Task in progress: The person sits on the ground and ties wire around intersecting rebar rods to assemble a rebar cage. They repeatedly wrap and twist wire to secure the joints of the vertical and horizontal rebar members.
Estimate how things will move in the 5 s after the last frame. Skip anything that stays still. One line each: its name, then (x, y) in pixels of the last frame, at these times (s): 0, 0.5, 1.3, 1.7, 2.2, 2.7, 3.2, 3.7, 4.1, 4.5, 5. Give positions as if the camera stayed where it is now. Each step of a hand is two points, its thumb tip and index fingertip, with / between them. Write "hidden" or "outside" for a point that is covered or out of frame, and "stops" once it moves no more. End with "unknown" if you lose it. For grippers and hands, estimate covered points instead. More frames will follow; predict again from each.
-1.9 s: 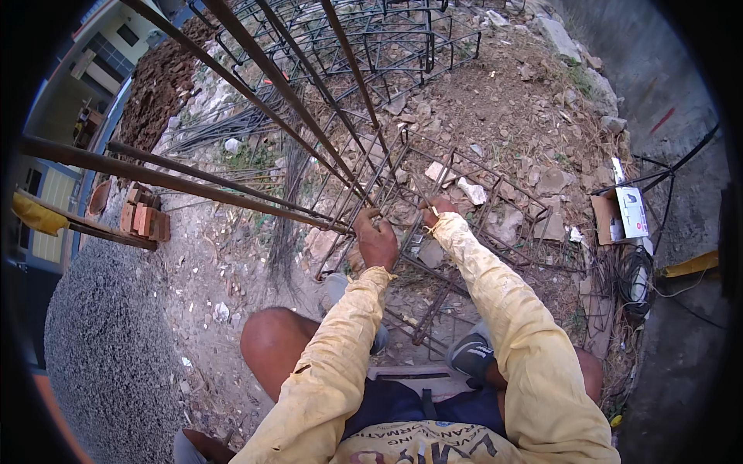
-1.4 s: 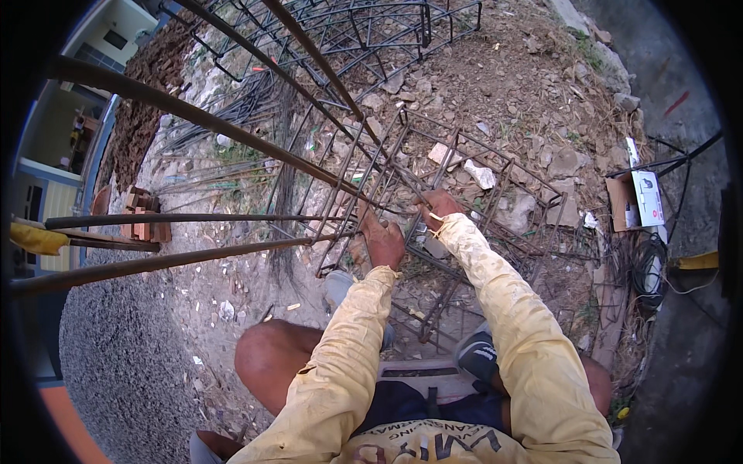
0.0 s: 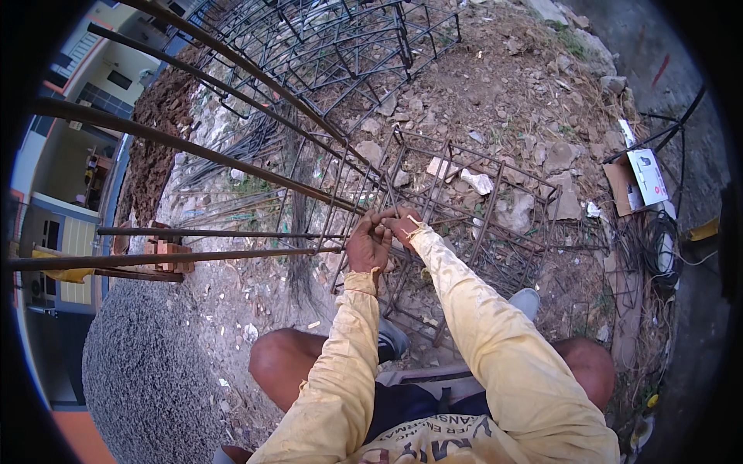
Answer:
metal tying pincers: hidden hidden hidden hidden hidden hidden (443, 187) (428, 215) (411, 225) (404, 224) (405, 234)
left hand: (367, 218)/(372, 213) (362, 207)/(347, 218) (371, 229)/(360, 220) (379, 212)/(376, 209) (383, 213)/(387, 215) (382, 209)/(385, 219) (387, 208)/(395, 219) (373, 222)/(379, 217) (377, 226)/(378, 228) (382, 226)/(384, 230) (386, 230)/(402, 230)
right hand: (383, 220)/(380, 217) (382, 223)/(381, 220) (376, 222)/(376, 218) (390, 220)/(388, 215) (404, 239)/(402, 234) (417, 257)/(415, 253) (468, 214)/(470, 204) (441, 232)/(434, 219) (428, 239)/(414, 222) (431, 229)/(415, 221) (412, 237)/(438, 240)

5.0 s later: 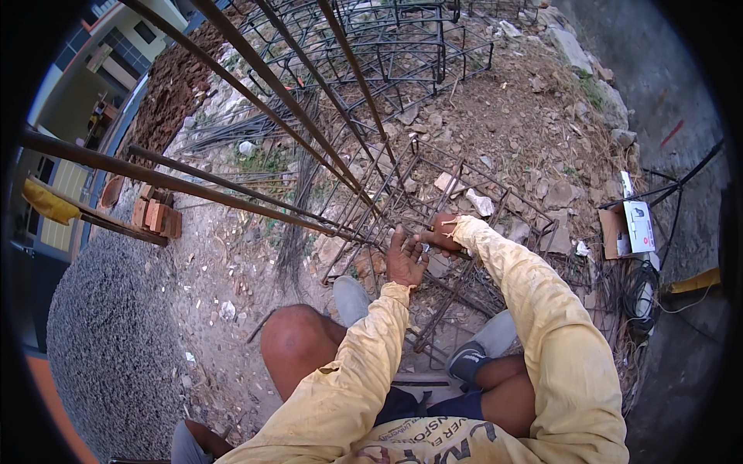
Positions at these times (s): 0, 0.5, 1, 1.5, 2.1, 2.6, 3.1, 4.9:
metal tying pincers: (413, 235) (424, 226) (425, 232) (425, 226) (431, 218) (432, 223) (437, 232) (463, 254)
left hand: (395, 228)/(408, 232) (408, 208)/(417, 215) (406, 207)/(417, 219) (410, 204)/(418, 213) (402, 199)/(418, 206) (403, 205)/(418, 209) (399, 203)/(410, 211) (451, 233)/(448, 244)
right hand: (419, 239)/(442, 247) (427, 241)/(442, 225) (427, 238)/(435, 238) (424, 238)/(423, 218) (456, 226)/(442, 204) (452, 232)/(449, 217) (432, 248)/(440, 253) (461, 250)/(459, 260)

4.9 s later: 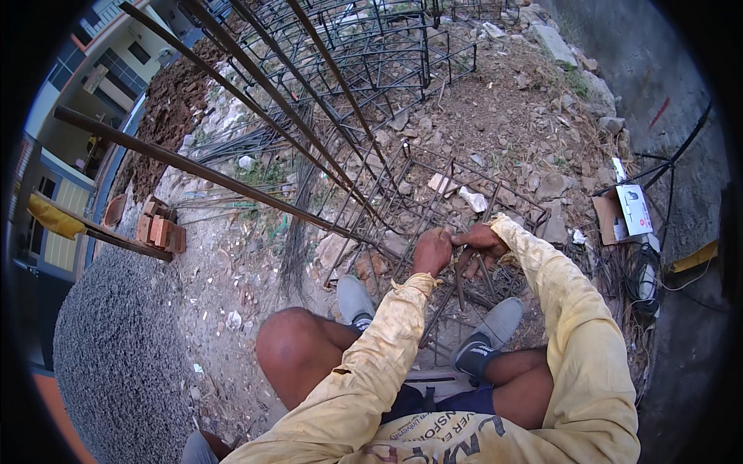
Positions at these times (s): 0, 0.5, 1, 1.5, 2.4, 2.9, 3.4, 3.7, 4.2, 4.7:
metal tying pincers: (457, 246) (481, 201) (492, 194) (433, 179) (410, 164) (406, 164) (408, 171) (404, 172) hidden hidden
thin piece of tie wire: (452, 237) (465, 207) (463, 188) (405, 188) (396, 189) (399, 178) (397, 172) (383, 180) stops
left hand: (445, 227)/(443, 238) (450, 200)/(457, 197) (435, 178)/(445, 183) (396, 198)/(377, 187) (398, 203)/(396, 206) (407, 179)/(412, 175) (398, 169)/(407, 170) (384, 186)/(379, 182) (376, 171)/(376, 170) (375, 179)/(376, 181)
right hand: (455, 242)/(454, 252) (476, 211)/(486, 208) (482, 204)/(481, 197) (429, 189)/(428, 189) (404, 173)/(401, 169) (404, 178)/(399, 178) (399, 180)/(400, 180) (388, 177)/(400, 183) (384, 184)/(400, 188) (384, 183)/(401, 185)

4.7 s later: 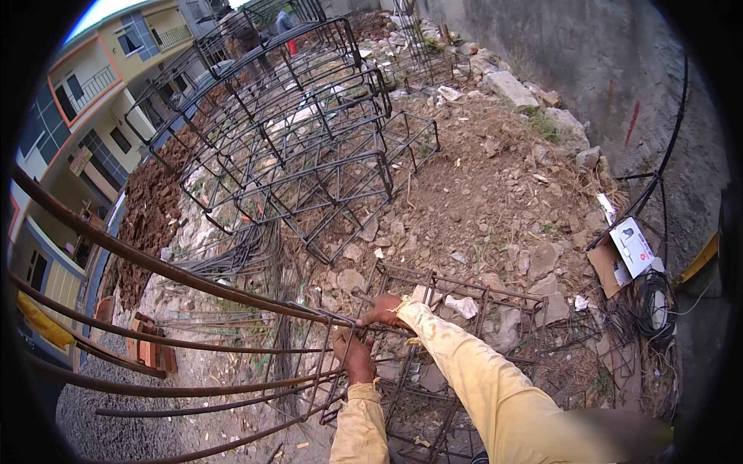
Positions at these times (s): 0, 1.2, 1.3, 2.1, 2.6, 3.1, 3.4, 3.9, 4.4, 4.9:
metal tying pincers: hidden (383, 322) (379, 322) (388, 305) (377, 335) (386, 312) (404, 295) (452, 276) (468, 319) (396, 314)
left hand: (348, 324)/(350, 323) (359, 338)/(363, 329) (359, 335)/(366, 327) (361, 329)/(357, 326) stops
right hand: (359, 325)/(379, 319) (371, 347)/(375, 320) (375, 347)/(377, 317) (380, 314)/(392, 303) (386, 338)/(373, 324) (378, 311)/(388, 319) (395, 305)/(405, 303) (444, 234)/(439, 242) (442, 302)/(443, 299) (425, 320)/(401, 315)

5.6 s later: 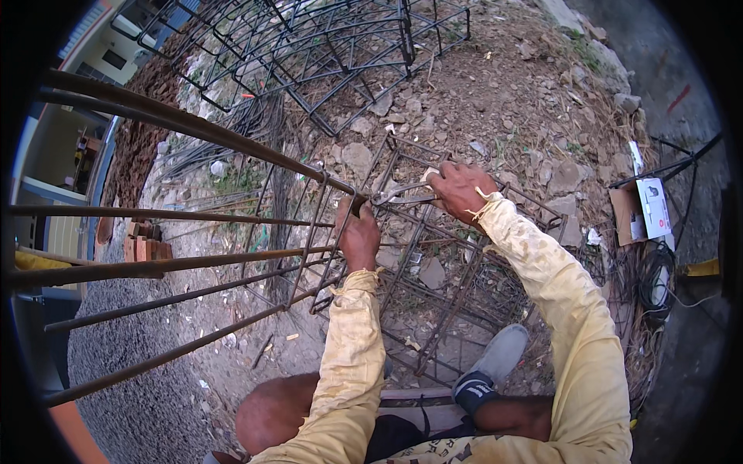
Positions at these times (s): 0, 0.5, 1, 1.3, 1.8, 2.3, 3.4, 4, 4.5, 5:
metal tying pincers: (406, 194) (409, 211) (407, 187) (390, 170) (391, 169) (411, 198) (413, 200) (423, 204) (442, 219) (426, 220)
left hand: (364, 205)/(361, 198) (362, 207)/(361, 201) (366, 213)/(361, 205) (370, 215)/(361, 209) (375, 215)/(363, 209) (390, 233)/(370, 221) (387, 204)/(398, 205) (394, 187)/(415, 191) (406, 192)/(425, 194) (407, 194)/(424, 195)
right hand: (436, 198)/(436, 181) (426, 230)/(443, 228) (439, 177)/(426, 161) (405, 141)/(399, 138) (408, 138)/(407, 133) (445, 216)/(455, 202) (438, 204)/(460, 198) (449, 224)/(465, 196) (451, 199)/(459, 238) (444, 223)/(455, 238)

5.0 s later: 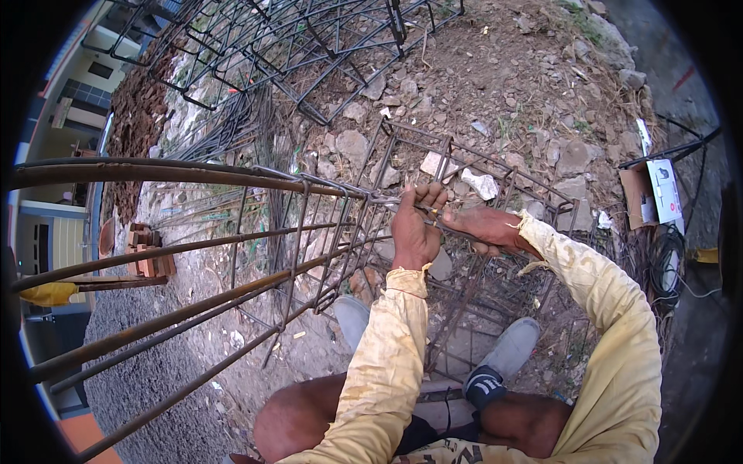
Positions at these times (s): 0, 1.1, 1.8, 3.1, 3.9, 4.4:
metal tying pincers: (427, 215) (435, 227) (427, 210) (522, 268) (649, 370) hidden
thin piece of tie wire: (377, 200) (378, 199) (378, 196) (494, 225) (612, 367) outside
left hand: (406, 187)/(424, 187) (394, 200)/(415, 194) (404, 191)/(425, 191) (493, 227)/(486, 228) (598, 364)/(602, 351) outside
right hand: (447, 219)/(461, 232) (450, 226)/(455, 235) (442, 231)/(447, 199) (501, 255)/(493, 235) (660, 346)/(660, 338) (629, 385)/(630, 374)

